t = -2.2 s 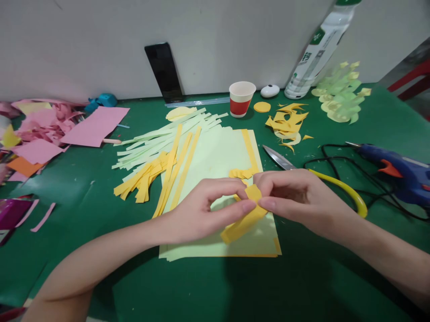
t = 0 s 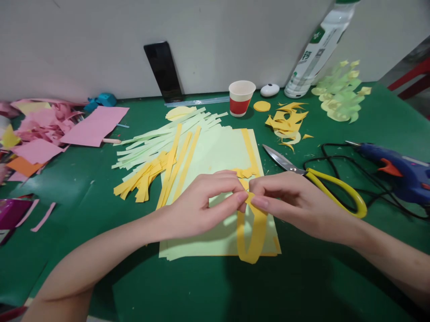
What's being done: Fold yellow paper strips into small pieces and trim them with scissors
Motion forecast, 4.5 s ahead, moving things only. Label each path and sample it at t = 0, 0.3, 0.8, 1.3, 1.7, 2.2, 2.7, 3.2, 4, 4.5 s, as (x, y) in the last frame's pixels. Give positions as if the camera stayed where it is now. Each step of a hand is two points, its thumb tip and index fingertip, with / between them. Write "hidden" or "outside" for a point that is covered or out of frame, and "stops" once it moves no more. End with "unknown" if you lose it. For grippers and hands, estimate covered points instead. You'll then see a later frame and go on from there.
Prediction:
yellow paper strip: (258, 229) (258, 229) (256, 223) (253, 219) (250, 219) (253, 225) (252, 218) (255, 222) (257, 214) (249, 194)
left hand: (247, 195)/(238, 217) (247, 194)/(237, 217) (243, 188)/(239, 212) (253, 202)/(248, 208) (249, 202)/(241, 209) (249, 200)/(238, 220) (244, 194)/(240, 212) (246, 197)/(241, 213) (245, 193)/(244, 205) (250, 195)/(235, 207)
right hand: (243, 199)/(263, 220) (242, 200)/(257, 221) (240, 200)/(262, 215) (247, 191)/(263, 212) (245, 207)/(256, 207) (247, 199)/(256, 213) (249, 203)/(254, 205) (248, 199)/(253, 204) (249, 194)/(248, 198) (244, 210)/(251, 211)

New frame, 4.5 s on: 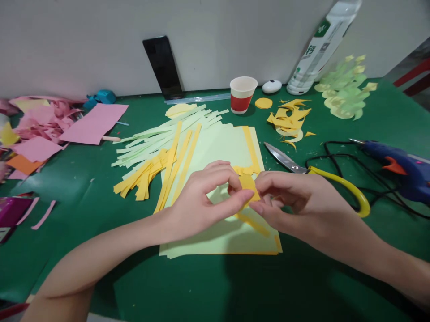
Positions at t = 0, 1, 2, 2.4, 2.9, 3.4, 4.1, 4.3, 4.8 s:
yellow paper strip: (251, 192) (246, 184) (248, 224) (249, 220) (246, 220) (252, 205) (248, 213) (251, 220) (257, 224)
left hand: (252, 194)/(236, 206) (249, 191)/(233, 207) (253, 202)/(243, 221) (253, 197)/(248, 210) (245, 192)/(245, 200) (244, 192)/(249, 199) (244, 198)/(246, 203) (246, 205)/(248, 209) (241, 198)/(244, 218)
right hand: (246, 209)/(253, 210) (256, 196)/(258, 211) (256, 197)/(249, 208) (257, 192)/(255, 200) (260, 198)/(261, 212) (256, 183)/(263, 192) (245, 195)/(250, 208) (246, 200)/(253, 215) (247, 205)/(257, 218)

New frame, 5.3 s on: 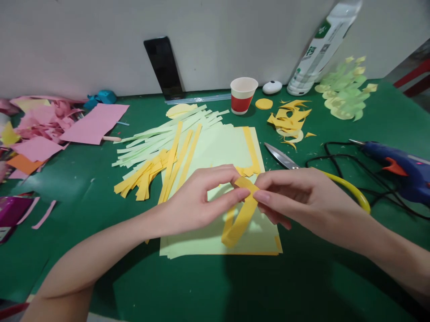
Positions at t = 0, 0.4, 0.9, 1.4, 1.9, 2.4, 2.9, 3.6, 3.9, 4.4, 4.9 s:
yellow paper strip: (246, 212) (244, 213) (250, 205) (208, 196) (220, 198) (218, 200) (220, 202) (217, 207) (212, 199) (212, 161) (231, 167)
left hand: (251, 191)/(246, 203) (250, 198)/(243, 206) (243, 198)/(249, 200) (251, 180)/(241, 184) (251, 186)/(240, 190) (250, 186)/(238, 192) (252, 188)/(236, 193) (253, 194)/(247, 198) (251, 196)/(249, 195) (247, 191)/(255, 195) (251, 193)/(250, 197)
right hand: (247, 196)/(258, 213) (248, 194)/(256, 215) (251, 185)/(262, 205) (254, 184)/(261, 204) (241, 196)/(265, 218) (237, 205)/(245, 220) (242, 200)/(264, 223) (246, 207)/(262, 230) (259, 191)/(261, 218) (264, 194)/(270, 210) (258, 196)/(260, 207)

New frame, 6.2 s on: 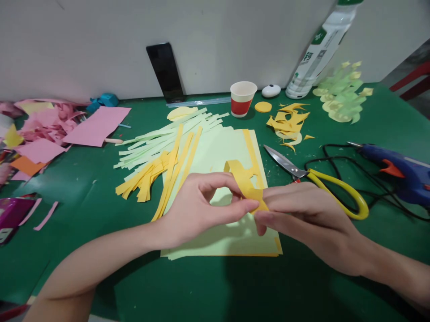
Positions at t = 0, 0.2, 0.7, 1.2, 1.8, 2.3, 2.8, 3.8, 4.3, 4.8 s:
yellow paper strip: (245, 182) (244, 182) (247, 176) (282, 181) (277, 166) (277, 171) (275, 180) (277, 181) (273, 176) (274, 182)
left hand: (257, 206)/(247, 209) (258, 204)/(250, 211) (250, 199)/(260, 208) (253, 207)/(262, 214) (252, 197)/(261, 200) (252, 189)/(253, 206) (259, 210)/(252, 224) (249, 197)/(251, 210) (247, 200)/(243, 196) (259, 206)/(250, 225)
right hand: (254, 209)/(272, 242) (259, 203)/(269, 236) (257, 197)/(284, 231) (255, 201)/(287, 231) (259, 196)/(281, 219) (259, 189)/(274, 213) (254, 203)/(261, 223) (255, 198)/(267, 221) (255, 192)/(269, 215) (257, 202)/(270, 227)

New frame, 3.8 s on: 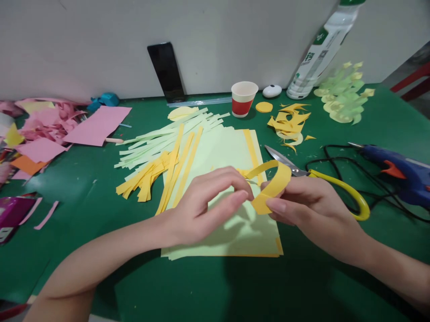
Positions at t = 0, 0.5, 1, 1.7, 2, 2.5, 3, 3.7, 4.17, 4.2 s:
yellow paper strip: (279, 182) (275, 176) (276, 182) (271, 171) (286, 184) (246, 163) (226, 169) (217, 166) (220, 169) (220, 170)
left hand: (251, 198)/(253, 211) (249, 200)/(244, 196) (261, 206)/(251, 226) (247, 191)/(238, 215) (251, 191)/(244, 219) (251, 189)/(254, 197) (251, 187)/(254, 186) (250, 183)/(253, 187) (249, 188)/(252, 187) (250, 189)/(252, 189)
right hand: (256, 199)/(269, 222) (256, 193)/(271, 216) (259, 202)/(271, 227) (270, 195)/(257, 207) (269, 194)/(272, 224) (262, 191)/(258, 205) (257, 188)/(257, 199) (257, 195)/(256, 205) (249, 196)/(250, 206) (249, 196)/(251, 208)

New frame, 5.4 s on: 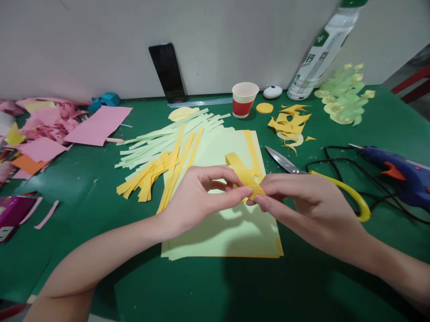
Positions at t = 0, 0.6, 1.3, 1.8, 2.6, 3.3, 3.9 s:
yellow paper strip: (242, 173) (238, 173) (309, 150) (291, 174) (300, 181) (287, 180) (275, 164)
left hand: (253, 191)/(248, 195) (249, 196)/(260, 197) (250, 187)/(252, 183) (254, 195)/(259, 192) (256, 195)/(256, 200) (253, 201)/(254, 215) (250, 191)/(245, 204)
right hand: (253, 194)/(262, 216) (253, 195)/(273, 221) (252, 195)/(255, 211) (254, 190)/(257, 209) (259, 189)/(271, 214) (254, 196)/(266, 218) (256, 188)/(258, 207)

